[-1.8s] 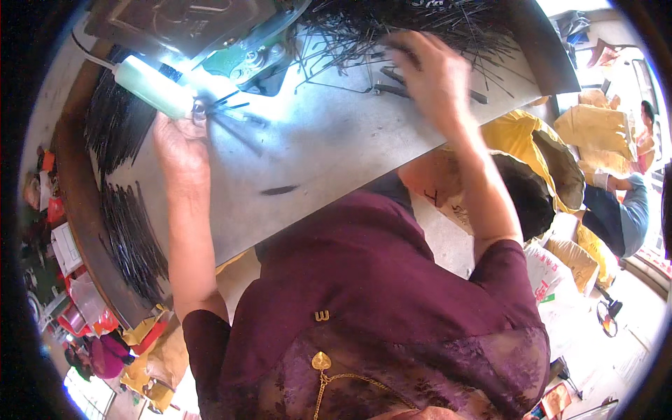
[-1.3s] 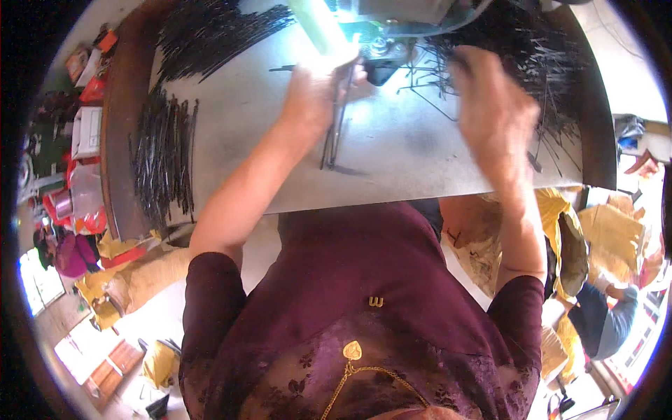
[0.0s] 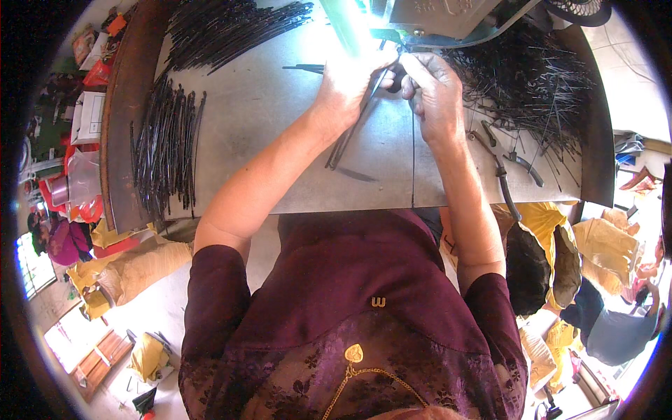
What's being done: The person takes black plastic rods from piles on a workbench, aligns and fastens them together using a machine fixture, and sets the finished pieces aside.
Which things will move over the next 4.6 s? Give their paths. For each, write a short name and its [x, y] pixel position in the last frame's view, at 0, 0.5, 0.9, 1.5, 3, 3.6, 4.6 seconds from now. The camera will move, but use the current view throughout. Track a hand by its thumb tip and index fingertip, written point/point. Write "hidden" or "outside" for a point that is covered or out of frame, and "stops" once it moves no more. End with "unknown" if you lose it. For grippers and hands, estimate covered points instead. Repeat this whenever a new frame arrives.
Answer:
folding black rod assembly: [356, 119] [352, 120] [356, 122] [358, 121] [354, 123] [382, 130] [393, 117]
thin black wire rod: [413, 142] [407, 144] [410, 143] [406, 143] [429, 141] [419, 142] [422, 125]
left hand: [391, 57]/[389, 50] [389, 52]/[391, 44] [388, 53]/[390, 49] [388, 51]/[391, 50] [390, 54]/[394, 53] [392, 68]/[397, 72] [396, 63]/[396, 60]

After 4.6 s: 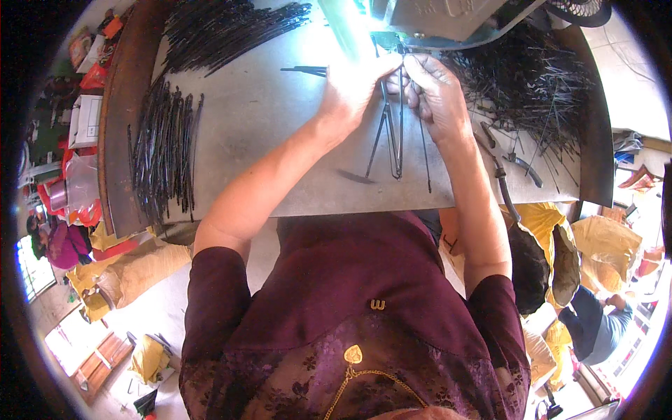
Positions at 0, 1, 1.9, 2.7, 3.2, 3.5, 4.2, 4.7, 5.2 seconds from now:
right hand: [412, 60]/[403, 73] [409, 70]/[394, 74] [416, 73]/[404, 66] stops

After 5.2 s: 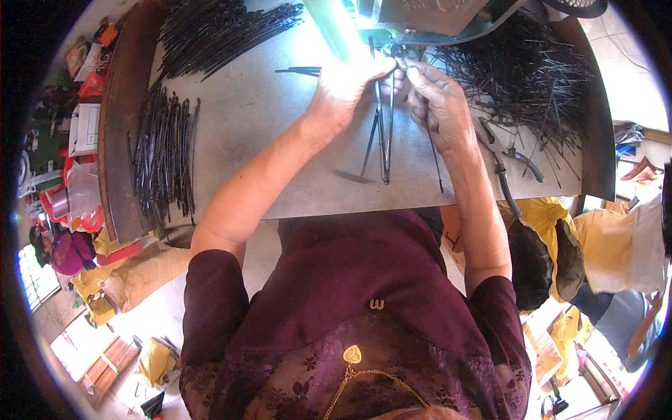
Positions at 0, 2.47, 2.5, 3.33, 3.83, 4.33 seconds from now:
folding black rod assembly: [384, 126] [346, 114] [350, 113] [351, 118] [352, 120] [348, 133]
white and yellow sack: hidden [573, 221] [574, 226] [553, 220] [541, 196] [530, 198]
left hand: [389, 67]/[390, 65] [356, 52]/[356, 47] [357, 52]/[356, 47] [355, 54]/[355, 52] [355, 57]/[354, 54] [362, 57]/[358, 46]
right hand: [412, 72]/[396, 67] [568, 180]/[568, 175] [565, 182]/[565, 176] [510, 197]/[516, 189] [525, 171]/[534, 160] [517, 191]/[517, 186]

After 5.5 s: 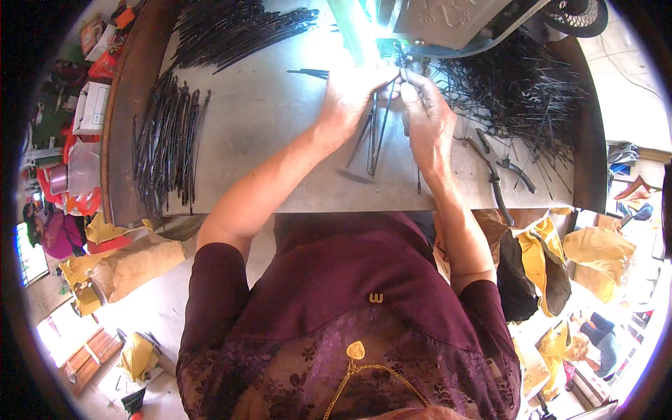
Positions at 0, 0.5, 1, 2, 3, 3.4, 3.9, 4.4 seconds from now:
thin black wire rod: [414, 134] [414, 138] [422, 140] [425, 142] [429, 142] [431, 140] [433, 139] [436, 136]
right hand: [405, 90]/[405, 79] [410, 92]/[410, 78] [413, 88]/[403, 81] [419, 86]/[409, 72] stops

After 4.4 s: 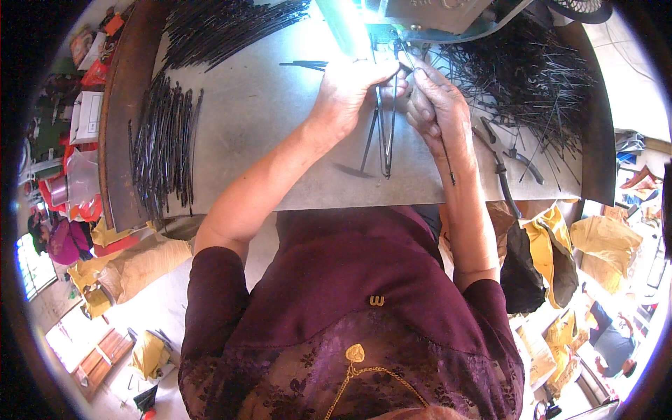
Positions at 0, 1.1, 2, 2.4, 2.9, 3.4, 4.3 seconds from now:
folding black rod assembly: [385, 122] [380, 123] [390, 119] [390, 117] [387, 120] [326, 121] hidden
thin black wire rod: [439, 126] [433, 128] [433, 130] [433, 126] [434, 128] [429, 130] [423, 134]
left hand: [392, 65]/[398, 65] [393, 67]/[401, 74] [400, 68]/[392, 57] [392, 66]/[396, 63] [394, 60]/[400, 65] [351, 53]/[354, 53] [346, 69]/[342, 63]
right hand: [422, 75]/[404, 59] [415, 72]/[402, 58] [417, 71]/[403, 58] [416, 72]/[399, 71] [415, 69]/[398, 71] [393, 84]/[376, 79] [447, 131]/[443, 125]

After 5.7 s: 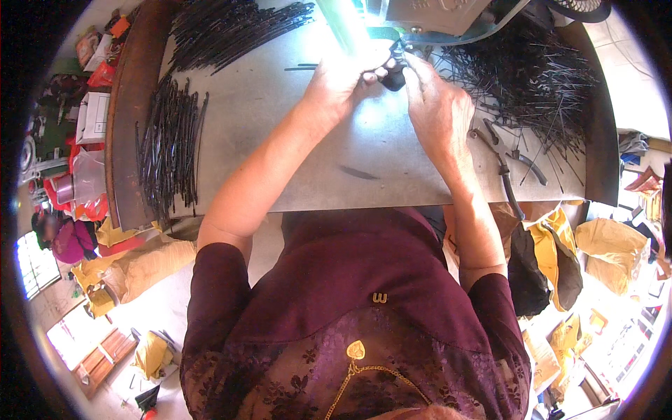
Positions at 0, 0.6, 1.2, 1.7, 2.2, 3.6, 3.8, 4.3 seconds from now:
long black rod: hidden hidden hidden hidden hidden hidden [292, 134] [345, 120]
short black rod: hidden hidden hidden hidden hidden [373, 152] [427, 114] [412, 91]
left hand: [381, 54]/[387, 48] [385, 55]/[389, 47] [386, 54]/[389, 46] [383, 57]/[388, 50] [386, 56]/[388, 46] [292, 11]/[289, 6] [362, 50]/[365, 44] [385, 54]/[386, 44]
right hand: [413, 79]/[412, 59] [410, 78]/[412, 59] [410, 78]/[411, 57] [409, 79]/[409, 56] [414, 73]/[411, 61] [391, 156]/[380, 127] [415, 91]/[409, 95] [415, 65]/[407, 69]

